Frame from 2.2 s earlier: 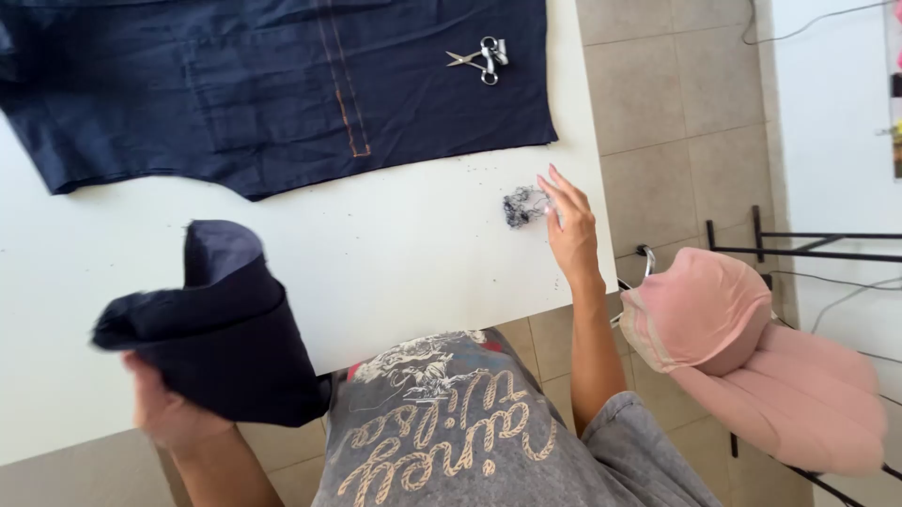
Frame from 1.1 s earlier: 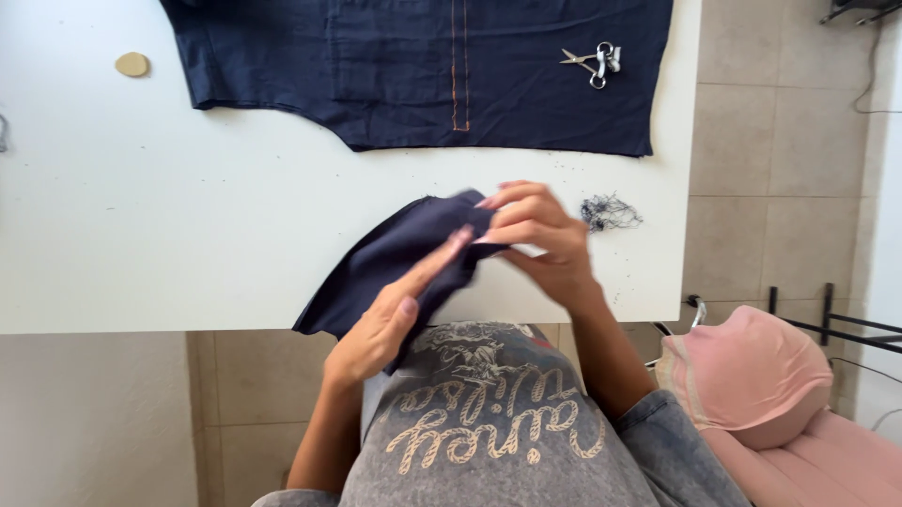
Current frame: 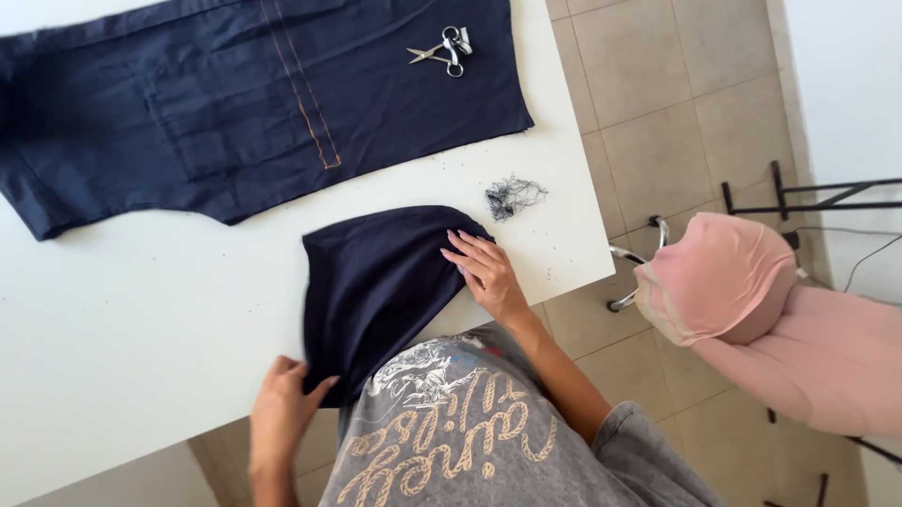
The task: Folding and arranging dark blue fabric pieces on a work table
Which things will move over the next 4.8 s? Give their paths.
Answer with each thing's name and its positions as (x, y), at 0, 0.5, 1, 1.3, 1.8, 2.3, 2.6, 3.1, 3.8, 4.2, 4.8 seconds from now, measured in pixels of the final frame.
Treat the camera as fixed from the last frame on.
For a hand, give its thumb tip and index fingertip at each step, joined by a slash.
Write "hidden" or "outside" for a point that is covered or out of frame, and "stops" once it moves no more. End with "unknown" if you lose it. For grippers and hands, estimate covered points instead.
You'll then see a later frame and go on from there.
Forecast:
dark blue fabric sleeve: (381, 282) (312, 313) (327, 269) (344, 255) stops
clump of dark thread scraps: (513, 196) (513, 196) (503, 197) (515, 263) (763, 264) outside outside hidden hidden hidden hidden
left hand: (335, 380)/(311, 384) (218, 347)/(218, 324) (341, 290)/(322, 249) (502, 284)/(521, 246) (796, 238)/(789, 241) outside outside outside outside (889, 246)/(824, 238) (668, 393)/(644, 376)
right hand: (461, 262)/(443, 250) (427, 290)/(414, 268) (500, 212)/(512, 193) (513, 260)/(511, 260) (776, 262)/(762, 261) outside outside outside (880, 119)/(864, 123) (767, 33)/(748, 57) (546, 111)/(537, 100)

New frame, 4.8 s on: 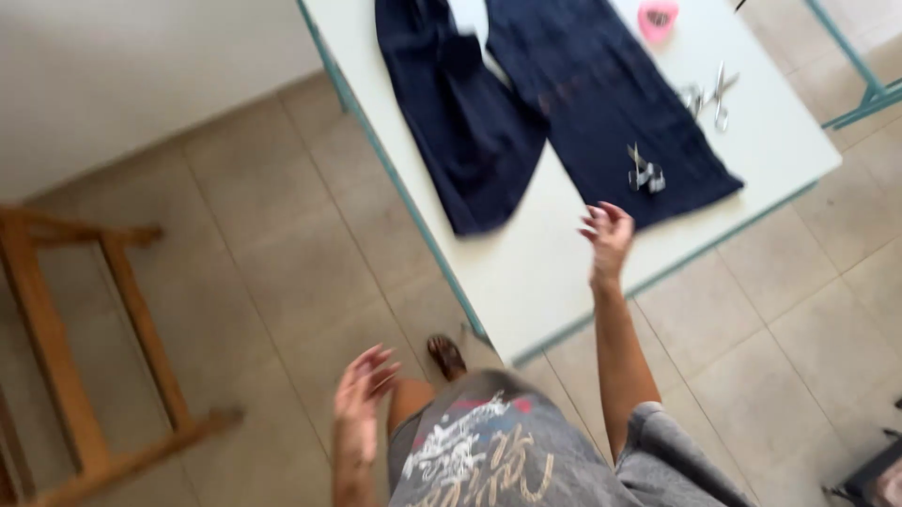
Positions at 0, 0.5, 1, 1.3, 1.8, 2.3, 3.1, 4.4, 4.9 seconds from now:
dark blue fabric sleeve: (458, 113) (439, 107) (452, 114) (464, 101) (410, 125) (410, 101) (413, 90) outside outside
left hand: (365, 371)/(377, 351) (244, 139)/(263, 143) outside outside outside outside (497, 149)/(516, 141) outside outside
right hand: (600, 209)/(605, 205) (514, 129)/(520, 128) (524, 165)/(532, 165) (560, 200)/(571, 206) (474, 250)/(482, 245) (510, 178)/(504, 189) (509, 160)/(514, 166) unknown

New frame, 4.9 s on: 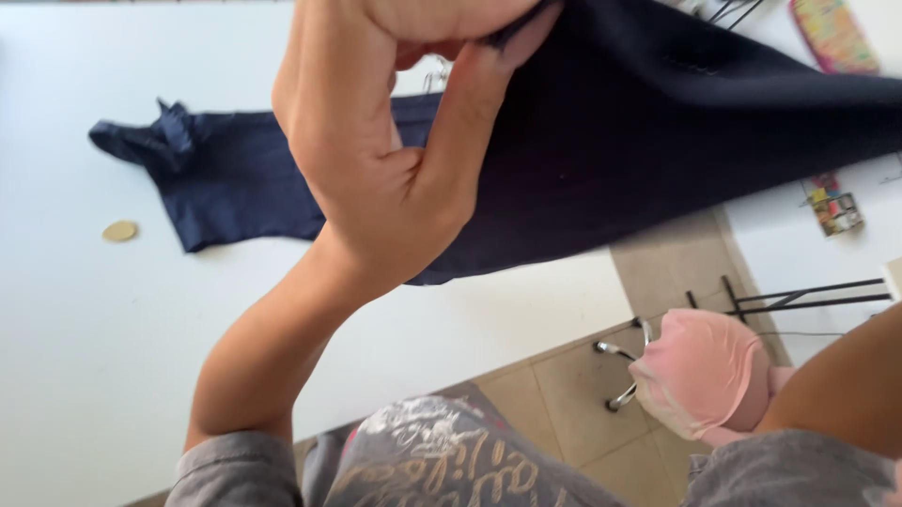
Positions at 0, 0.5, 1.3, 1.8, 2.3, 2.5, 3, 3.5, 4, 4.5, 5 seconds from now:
dark blue fabric sleeve: (620, 148) (678, 191) (391, 327) (349, 357) (348, 363) (341, 366) (348, 364) (339, 365) (353, 351) (337, 333) (332, 316)

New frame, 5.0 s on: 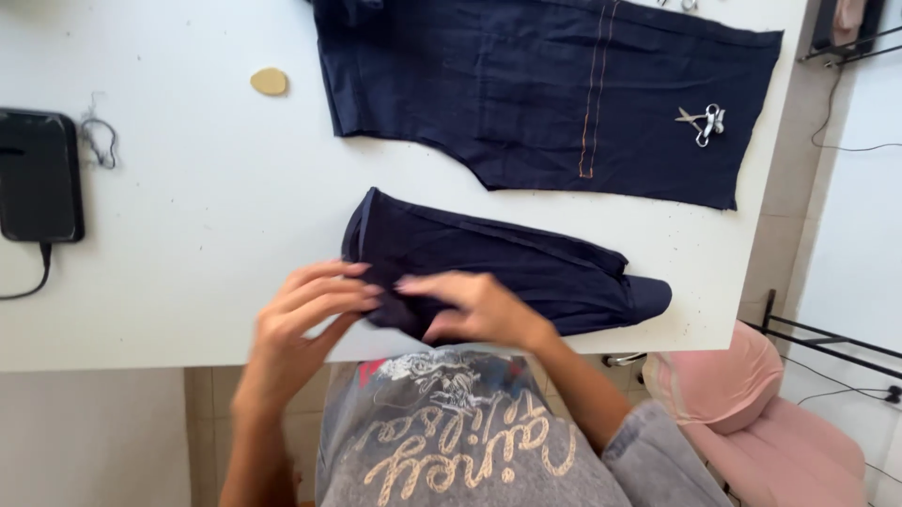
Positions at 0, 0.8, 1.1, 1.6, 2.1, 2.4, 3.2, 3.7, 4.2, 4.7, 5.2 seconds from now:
dark blue fabric sleeve: (493, 265) (472, 260) (435, 295) (449, 257) (438, 244) (442, 264) (437, 270) stops
left hand: (367, 305)/(376, 302) (313, 245)/(309, 234) (311, 166)/(312, 172) (354, 155)/(359, 144) (333, 140)/(340, 137) (344, 101)/(329, 104) (355, 106)/(336, 91) (354, 104)/(328, 74) (353, 105)/(319, 79) (346, 98)/(319, 70) (344, 98)/(334, 96)
right hand: (422, 324)/(410, 278) (504, 285)/(517, 252) (462, 329)/(462, 305) (475, 209)/(505, 183) (366, 136)/(369, 125) (370, 188)/(368, 179) (495, 177)/(490, 161) (513, 165)/(511, 167) (505, 181)/(490, 187) (498, 185)/(485, 188) (504, 180)/(496, 181)

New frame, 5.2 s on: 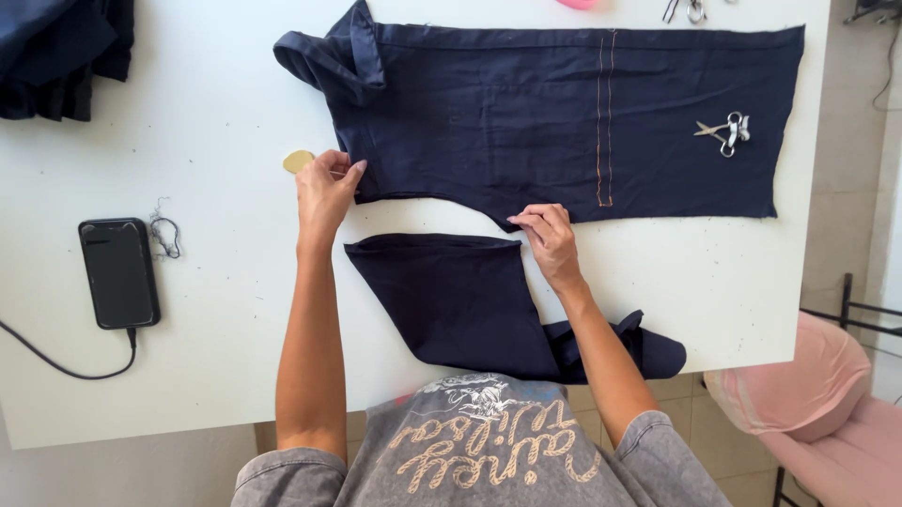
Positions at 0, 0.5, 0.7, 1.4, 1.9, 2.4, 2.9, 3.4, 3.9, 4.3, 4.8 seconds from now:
dark blue fabric sleeve: (468, 313) (468, 313) (468, 313) (468, 313) (468, 313) (468, 313) (468, 316) (468, 318) (454, 294) (452, 293) (459, 284)
left hand: (362, 163)/(353, 162) (352, 161)/(343, 165) (355, 166)/(344, 164) (366, 157)/(351, 162) (359, 156)/(345, 165) (356, 159)/(343, 163) (351, 167)/(358, 162) (352, 180)/(362, 183) (338, 193)/(351, 175) (355, 192)/(351, 190) (374, 201)/(402, 180)
right hand: (520, 217)/(512, 219) (515, 223)/(505, 223) (515, 224)/(506, 228) (523, 215)/(519, 216) (512, 225)/(511, 226) (512, 231)/(512, 231) (513, 231)/(512, 230) (376, 258)/(377, 219) (366, 208)/(371, 194) (394, 213)/(398, 195) (415, 196)/(420, 186)

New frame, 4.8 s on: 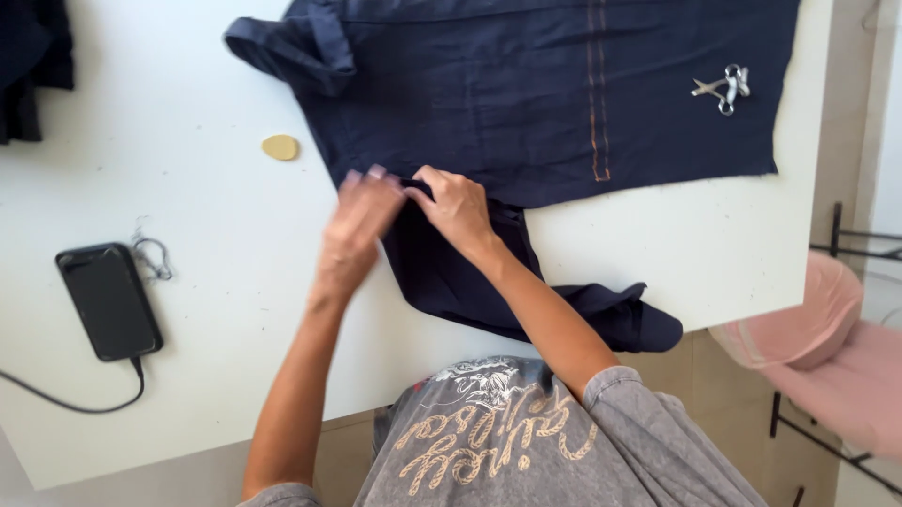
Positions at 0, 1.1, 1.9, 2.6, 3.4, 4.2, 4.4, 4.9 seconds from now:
dark blue fabric sleeve: (465, 279) (475, 288) (472, 291) (472, 297) (469, 304) (469, 311) (465, 312) (438, 313)
left hand: (370, 210)/(398, 185) (488, 222)/(454, 184) (488, 215)/(452, 181) (495, 217)/(452, 183) (493, 222)/(449, 189) (492, 228)/(448, 196) (477, 248)/(437, 214) (372, 309)/(339, 292)
right hand: (411, 193)/(415, 182) (490, 237)/(503, 267) (499, 220)/(510, 247) (491, 285)/(496, 288) (485, 331)/(484, 333) (485, 331)/(485, 333) (491, 346)/(491, 339) (592, 258)/(599, 237)

